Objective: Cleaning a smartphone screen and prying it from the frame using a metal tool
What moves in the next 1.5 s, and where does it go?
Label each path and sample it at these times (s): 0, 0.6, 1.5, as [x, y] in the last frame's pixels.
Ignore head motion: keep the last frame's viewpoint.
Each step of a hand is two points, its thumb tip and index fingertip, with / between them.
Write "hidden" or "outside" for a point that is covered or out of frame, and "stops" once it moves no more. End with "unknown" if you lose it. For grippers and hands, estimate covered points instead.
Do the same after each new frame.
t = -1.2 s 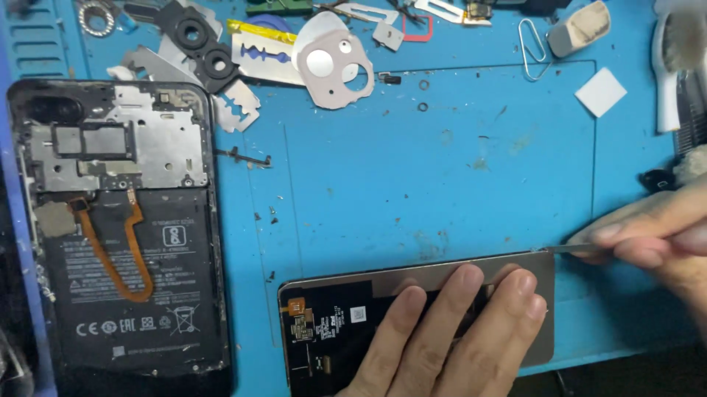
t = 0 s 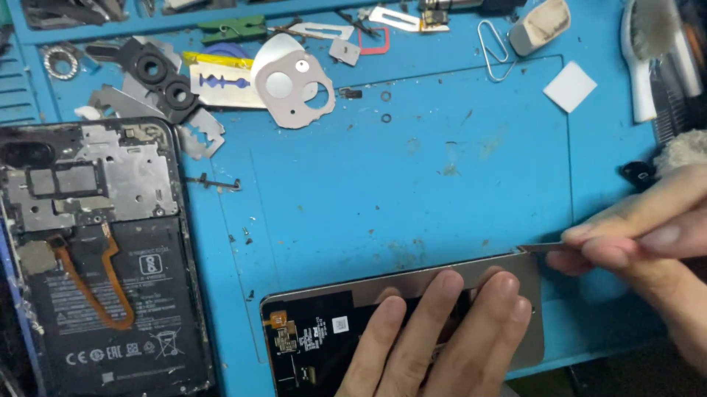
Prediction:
thin metal pry tool: [558, 247] [591, 238] [640, 228]
left hand: [516, 338]/[529, 293] outside/[544, 326] [575, 331]/[448, 318]
right hand: [602, 237]/[600, 229] [643, 226]/[633, 237] [701, 208]/outside

